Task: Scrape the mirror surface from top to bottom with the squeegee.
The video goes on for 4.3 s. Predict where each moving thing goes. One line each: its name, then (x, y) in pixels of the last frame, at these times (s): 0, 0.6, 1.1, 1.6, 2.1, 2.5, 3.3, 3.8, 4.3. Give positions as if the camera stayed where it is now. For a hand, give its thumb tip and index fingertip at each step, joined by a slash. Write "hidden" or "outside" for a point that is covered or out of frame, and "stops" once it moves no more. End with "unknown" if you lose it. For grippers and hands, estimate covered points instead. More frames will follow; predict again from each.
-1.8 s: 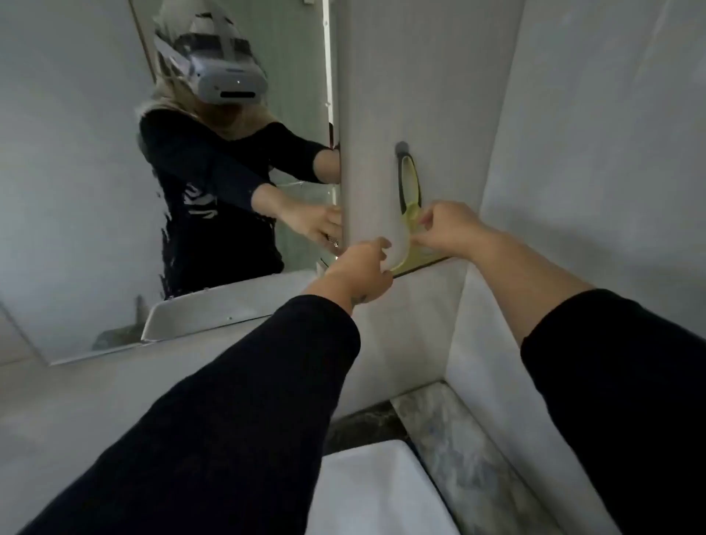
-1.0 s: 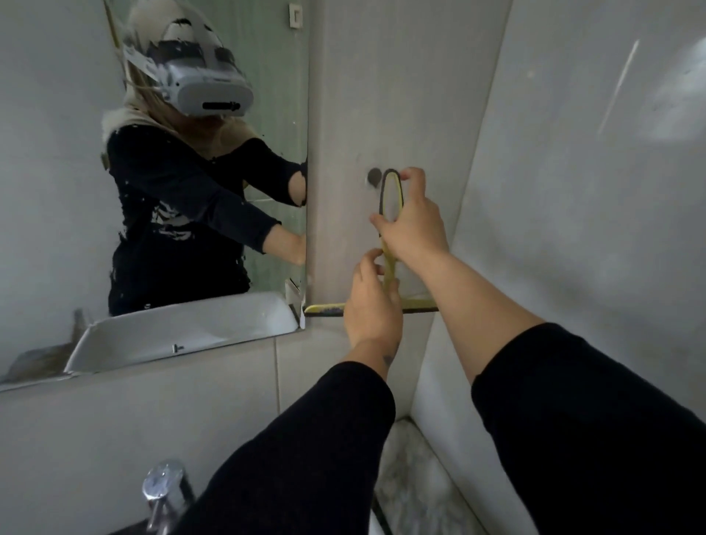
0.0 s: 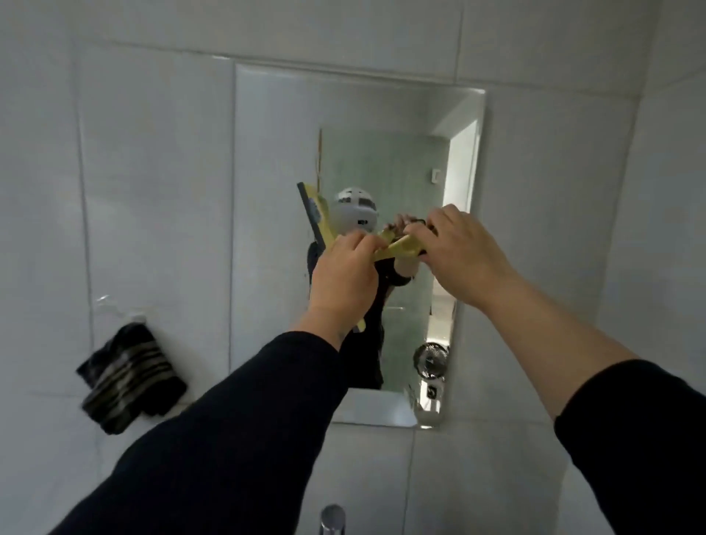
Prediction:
yellow squeegee: (377, 253) (270, 54) (261, 60) (351, 83) (436, 106) (451, 126) (321, 146) (283, 138) (400, 160)
left hand: (369, 264)/(380, 245) (254, 178)/(246, 159) (306, 204)/(252, 150) (307, 205)/(254, 155) (320, 219)/(271, 165) (321, 222)/(271, 166) (291, 232)/(230, 186) (303, 251)/(236, 204) (300, 253)/(234, 207)
right hand: (435, 264)/(421, 236) (319, 75)/(281, 35) (298, 73)/(269, 47) (383, 102)/(360, 78) (457, 130)/(441, 101) (454, 149)/(457, 114) (335, 171)/(325, 133) (316, 147)/(280, 123) (423, 177)/(398, 152)

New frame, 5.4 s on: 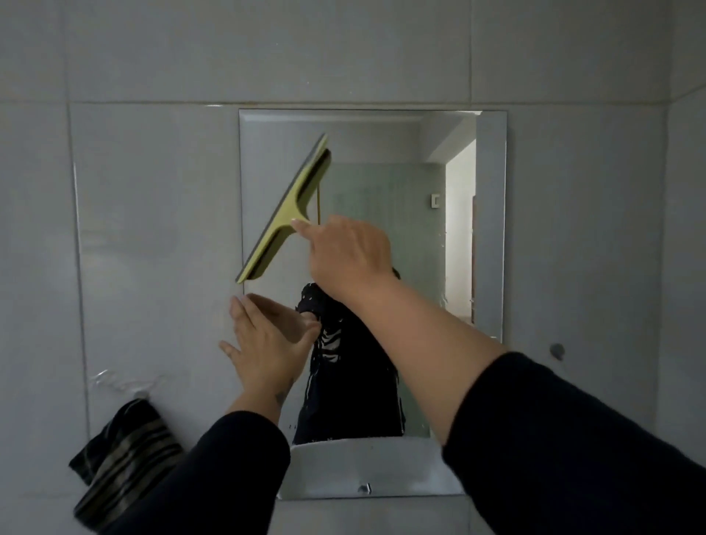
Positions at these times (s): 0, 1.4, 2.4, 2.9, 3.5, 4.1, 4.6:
yellow squeegee: (297, 221) (444, 268) (330, 313) (350, 325) (431, 331) (429, 378) (336, 393)
left hand: (318, 323)/(236, 296) (315, 333)/(240, 298) (279, 338)/(237, 286) (285, 322)/(267, 269) (272, 327)/(267, 270) stops
right hand: (318, 230)/(292, 205) (457, 291)/(441, 261) (320, 342)/(323, 304) (378, 352)/(344, 314) (445, 364)/(426, 326) (421, 411)/(426, 368) (322, 426)/(331, 380)

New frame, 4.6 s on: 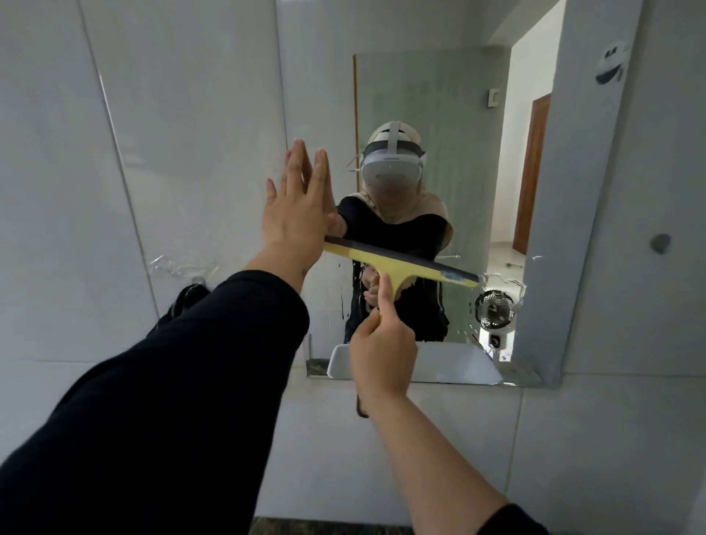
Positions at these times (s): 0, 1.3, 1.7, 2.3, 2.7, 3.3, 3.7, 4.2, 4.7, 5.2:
yellow squeegee: (393, 280) (445, 307) (498, 311) (453, 360) (395, 368) (408, 376) (477, 377) (493, 383) (553, 456) (685, 481)
left hand: (321, 218)/(315, 145) (337, 299)/(351, 236) (348, 296)/(350, 238) (347, 295)/(355, 238) (340, 294)/(353, 239) (345, 296)/(352, 240) (418, 351)/(427, 293) (428, 357)/(441, 304) (424, 353)/(442, 304) (628, 478)/(655, 410)
right hand: (378, 312)/(387, 267) (477, 334)/(436, 294) (509, 343)/(493, 304) (449, 387)/(448, 350) (388, 396)/(388, 357) (438, 406)/(401, 361) (504, 414)/(467, 367) (514, 414)/(486, 373) (567, 485)/(547, 440) outside/(698, 476)

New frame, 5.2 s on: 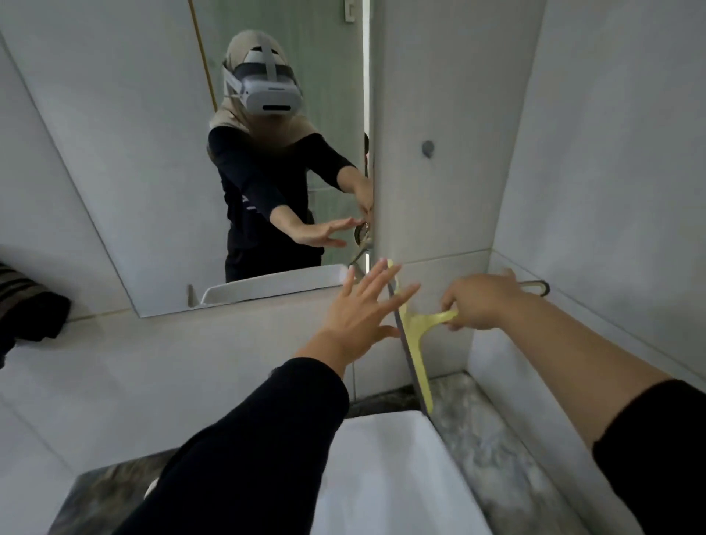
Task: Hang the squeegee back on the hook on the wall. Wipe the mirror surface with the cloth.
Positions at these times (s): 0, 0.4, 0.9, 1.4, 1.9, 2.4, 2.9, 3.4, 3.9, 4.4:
yellow squeegee: (432, 320) (454, 274) (444, 255) (430, 225) (429, 227) (438, 219) stops
dark striped cloth: (26, 309) (26, 309) (26, 309) (26, 309) (26, 309) (26, 309) (26, 309) outside outside outside
left hand: (400, 328)/(416, 276) (392, 286)/(440, 260) (384, 280)/(427, 246) (388, 277)/(420, 220) (415, 274)/(423, 225) (381, 260)/(395, 249) (134, 297)/(144, 280) outside outside outside
right hand: (445, 321)/(441, 314) (460, 270)/(466, 257) (486, 174)/(541, 138) (426, 149)/(444, 131) (415, 162)/(428, 151) (393, 203)/(392, 187) (188, 263)/(189, 251) outside outside outside

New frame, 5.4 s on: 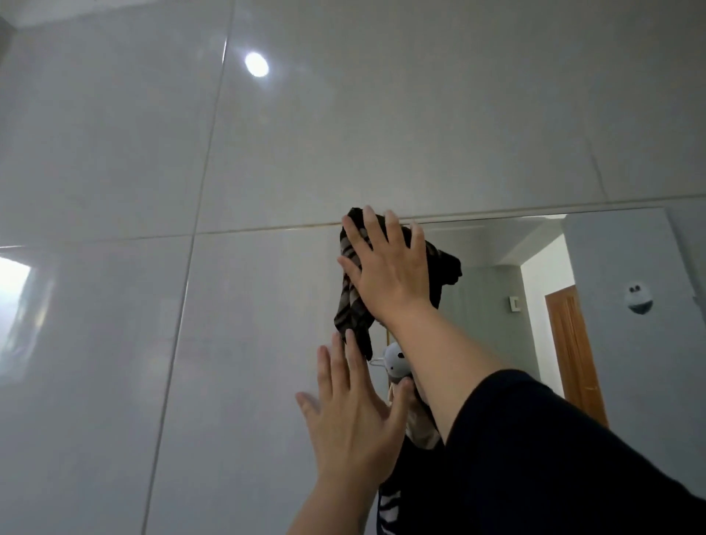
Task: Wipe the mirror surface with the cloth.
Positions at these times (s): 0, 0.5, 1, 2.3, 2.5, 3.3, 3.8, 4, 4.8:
dark striped cloth: (381, 276) (469, 270) (587, 261) (508, 313) (434, 313) (462, 371) (603, 393) (647, 435) (471, 452)
left hand: (405, 377)/(344, 328) (416, 388)/(346, 331) (423, 394)/(348, 334) (411, 394)/(342, 336) (389, 434)/(320, 378) (388, 473)/(316, 408) (390, 477)/(317, 412) (391, 479)/(319, 413) outside/(312, 473)
right hand: (345, 255)/(352, 213) (438, 251)/(450, 206) (567, 231)/(590, 193) (461, 301)/(482, 254) (389, 307)/(401, 258) (415, 394)/(416, 334) (557, 398)/(573, 340) (618, 422)/(638, 370) (421, 474)/(432, 409)

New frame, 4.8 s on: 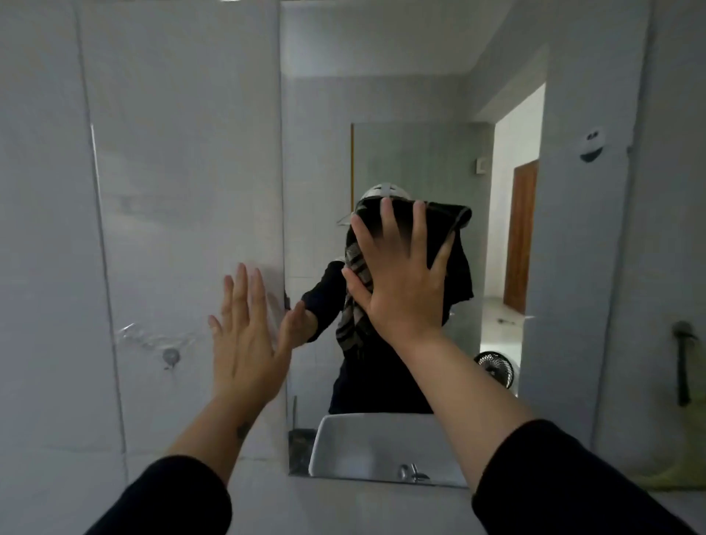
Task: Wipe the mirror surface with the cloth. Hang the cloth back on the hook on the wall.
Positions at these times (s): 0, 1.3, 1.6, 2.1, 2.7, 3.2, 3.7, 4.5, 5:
dark striped cloth: (403, 268) (521, 356) (549, 397) (434, 416) (338, 456) (479, 487) outside outside (156, 440)
left hand: (297, 309)/(249, 267) (308, 401)/(271, 343) (307, 402)/(271, 345) (311, 397)/(281, 346) (276, 491)/(247, 448) (361, 503)/(351, 444) (395, 513)/(372, 450) (362, 435)/(363, 451) (122, 373)/(140, 370)
right hand: (348, 266)/(362, 213) (468, 346)/(491, 299) (525, 372)/(557, 343) (384, 407)/(404, 360) (306, 488)/(282, 446) (434, 494)/(424, 449) outside/(559, 486) (408, 460)/(386, 448) (164, 372)/(160, 368)

